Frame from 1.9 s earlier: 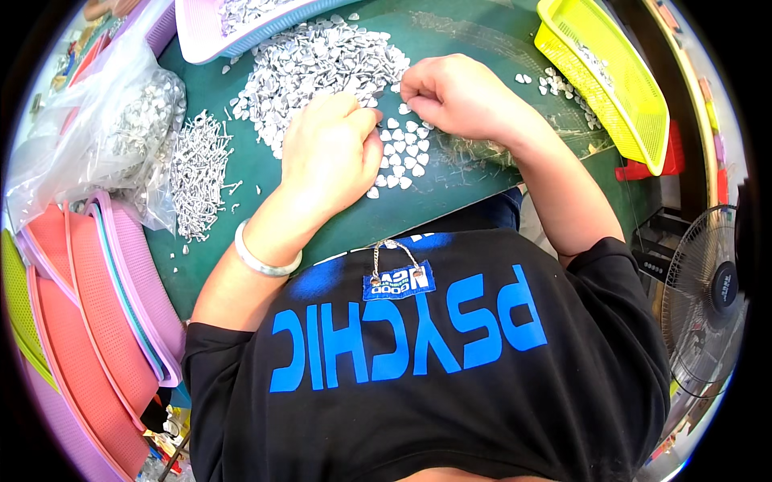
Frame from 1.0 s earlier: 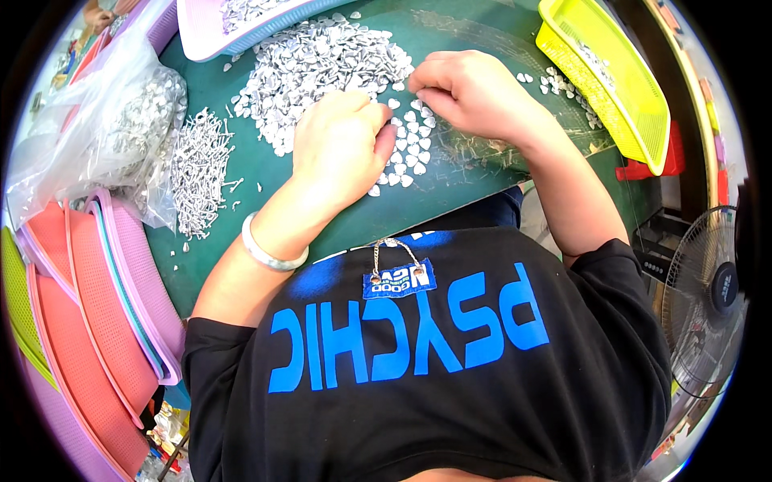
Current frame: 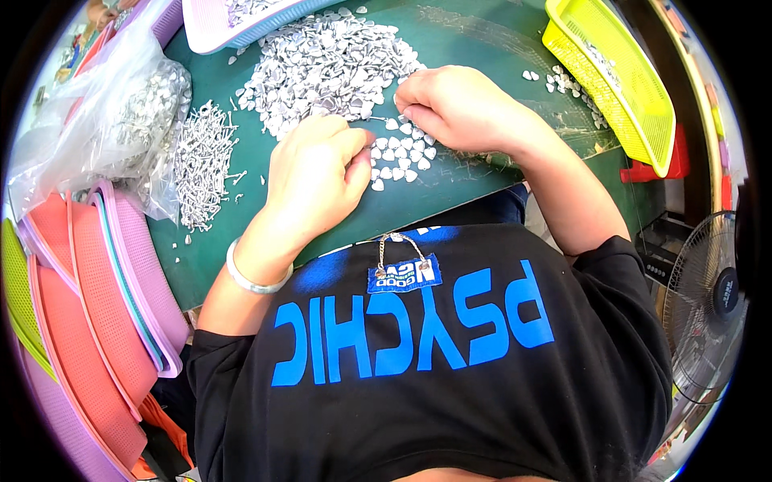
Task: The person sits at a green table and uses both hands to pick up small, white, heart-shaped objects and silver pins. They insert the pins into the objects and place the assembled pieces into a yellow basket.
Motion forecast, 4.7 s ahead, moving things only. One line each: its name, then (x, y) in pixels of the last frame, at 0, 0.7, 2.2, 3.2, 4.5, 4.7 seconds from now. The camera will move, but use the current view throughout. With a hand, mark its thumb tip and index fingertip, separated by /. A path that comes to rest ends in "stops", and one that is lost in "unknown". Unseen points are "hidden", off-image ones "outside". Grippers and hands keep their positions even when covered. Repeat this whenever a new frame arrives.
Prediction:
handful of white heart pieces: hidden hidden hidden hidden (405, 93) (426, 75)
left hand: (361, 155)/(365, 145) (343, 148)/(346, 135) (203, 150)/(205, 138) (348, 139)/(353, 124) (320, 156)/(324, 147) (319, 156)/(325, 145)
right hand: (410, 113)/(410, 108) (389, 116)/(388, 114) (385, 115)/(386, 103) (401, 121)/(400, 104) (404, 93)/(405, 95) (431, 68)/(407, 61)

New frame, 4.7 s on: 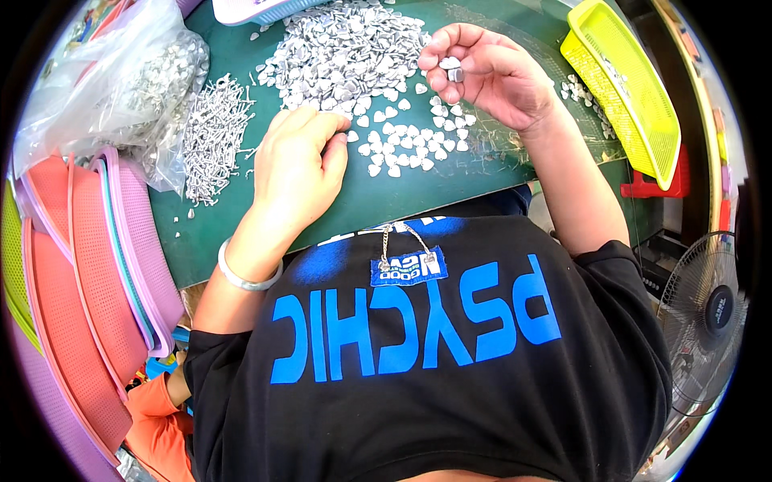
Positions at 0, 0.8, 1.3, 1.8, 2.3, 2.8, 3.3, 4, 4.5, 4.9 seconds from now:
left hand: (336, 138)/(343, 128) (327, 148)/(342, 135) (322, 152)/(356, 128) (319, 141)/(337, 120) (336, 140)/(342, 130) (315, 145)/(321, 132) (334, 154)/(339, 141) (344, 123)/(345, 112) (349, 119)/(342, 114) (339, 127)/(336, 123)
right hand: (457, 63)/(434, 53) (402, 114)/(391, 105) (420, 121)/(404, 114) (401, 111)/(383, 102) (398, 104)/(393, 102) (412, 104)/(400, 101) (386, 115)/(373, 111) (376, 120)/(378, 119) (383, 114)/(365, 106) (387, 85)/(371, 79)

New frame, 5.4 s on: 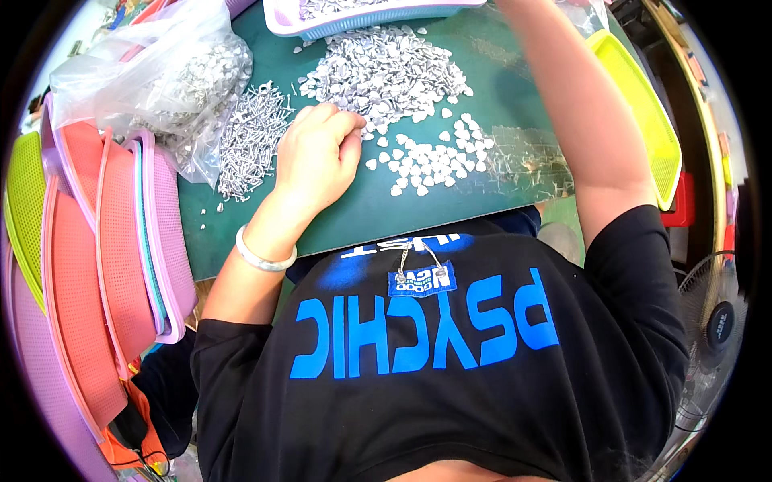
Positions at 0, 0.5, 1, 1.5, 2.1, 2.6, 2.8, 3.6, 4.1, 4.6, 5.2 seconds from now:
left hand: (352, 132)/(359, 124) (357, 150)/(371, 140) (373, 147)/(373, 141) (375, 152)/(371, 148) (344, 155)/(361, 146) (338, 160)/(353, 153) (329, 158)/(343, 149) (347, 159)/(345, 157) (351, 140)/(350, 131) (347, 151)/(352, 145) (337, 149)/(352, 138)
right hand: outside (420, 103)/(418, 96) (402, 135)/(396, 132) (404, 135)/(402, 130) (401, 133)/(396, 130) (405, 134)/(403, 131) (402, 142)/(404, 138) (393, 153)/(381, 146) (387, 143)/(388, 140) (401, 131)/(398, 126) (401, 142)/(390, 141)

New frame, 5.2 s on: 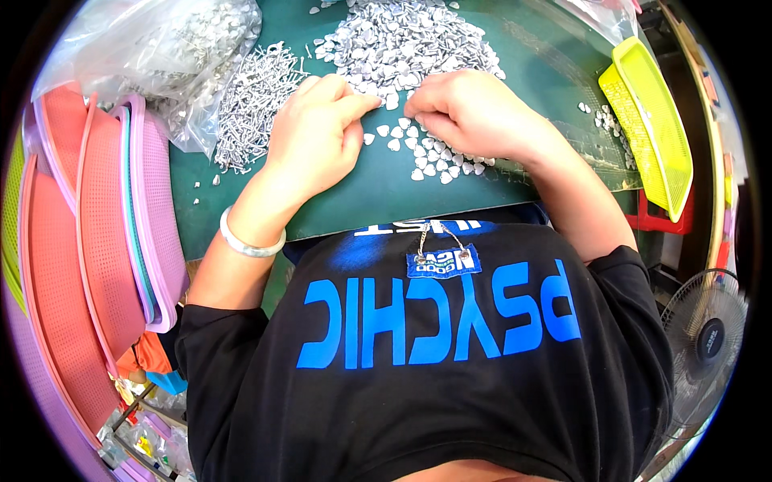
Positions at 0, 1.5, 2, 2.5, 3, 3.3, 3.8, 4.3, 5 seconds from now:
handful of white heart pieces: hidden hidden (443, 60) hidden hidden hidden (394, 72) hidden hidden
left hand: (354, 119)/(372, 108) (329, 111)/(335, 101) (351, 122)/(363, 112) (351, 107)/(361, 98) (358, 106)/(354, 101) (340, 105)/(343, 99) (344, 117)/(350, 108) (355, 123)/(380, 111) (368, 116)/(388, 107)
right hand: (426, 118)/(412, 116) (376, 116)/(381, 107) (450, 48)/(427, 43) (407, 112)/(392, 103) (400, 101)/(390, 96) (383, 102)/(377, 96) (381, 86)/(381, 81) (438, 113)/(431, 103) (435, 111)/(422, 100)

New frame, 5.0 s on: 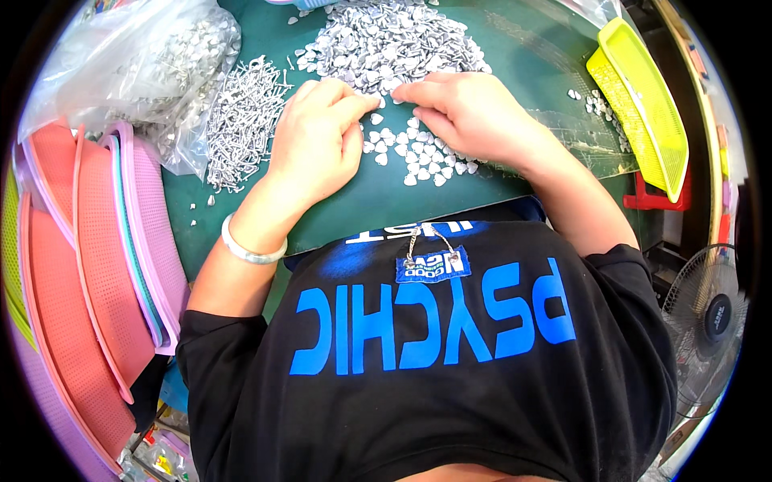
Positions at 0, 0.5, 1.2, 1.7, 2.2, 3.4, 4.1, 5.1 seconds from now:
white heart-shaped piece: hidden hidden (386, 111) (405, 90) (405, 92) (395, 121) hidden hidden
left hand: (355, 124)/(375, 113) (355, 124)/(376, 112) (360, 119)/(379, 112) (402, 109)/(405, 99) (404, 94)/(409, 97) (367, 128)/(384, 119) (380, 113)/(405, 101) (411, 123)/(424, 115)
right hand: (422, 113)/(408, 103) (435, 110)/(424, 102) (423, 115)/(417, 111) (417, 101)/(416, 93) (418, 106)/(421, 91) (446, 123)/(431, 115) (448, 109)/(438, 103) (447, 105)/(440, 98)

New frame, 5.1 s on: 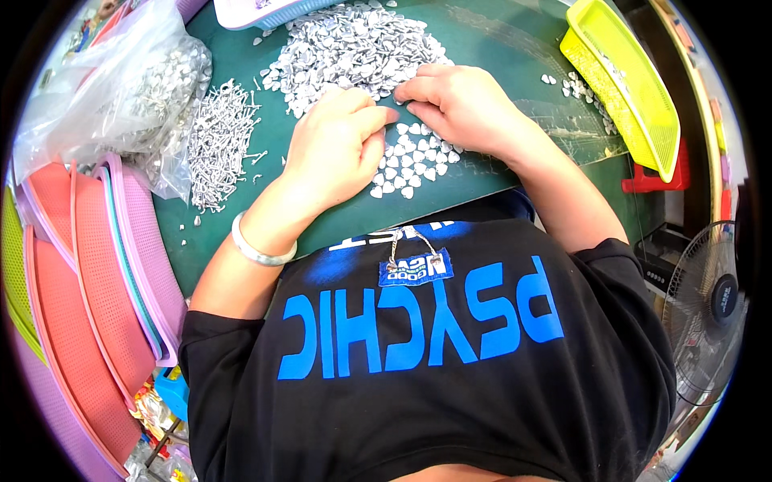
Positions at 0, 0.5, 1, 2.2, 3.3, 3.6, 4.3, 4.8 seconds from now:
left hand: (376, 129)/(389, 120) (387, 126)/(388, 118) (405, 114)/(398, 109) (379, 115)/(395, 97) (406, 111)/(413, 99) (409, 104)/(408, 101) (386, 106)/(392, 98) (389, 121)/(402, 109)
right hand: (413, 107)/(405, 101) (434, 97)/(430, 88) (430, 98)/(428, 93) (429, 94)/(423, 89) (451, 84)/(450, 82) (457, 86)/(452, 81) (447, 86)/(441, 80) (468, 75)/(450, 64)

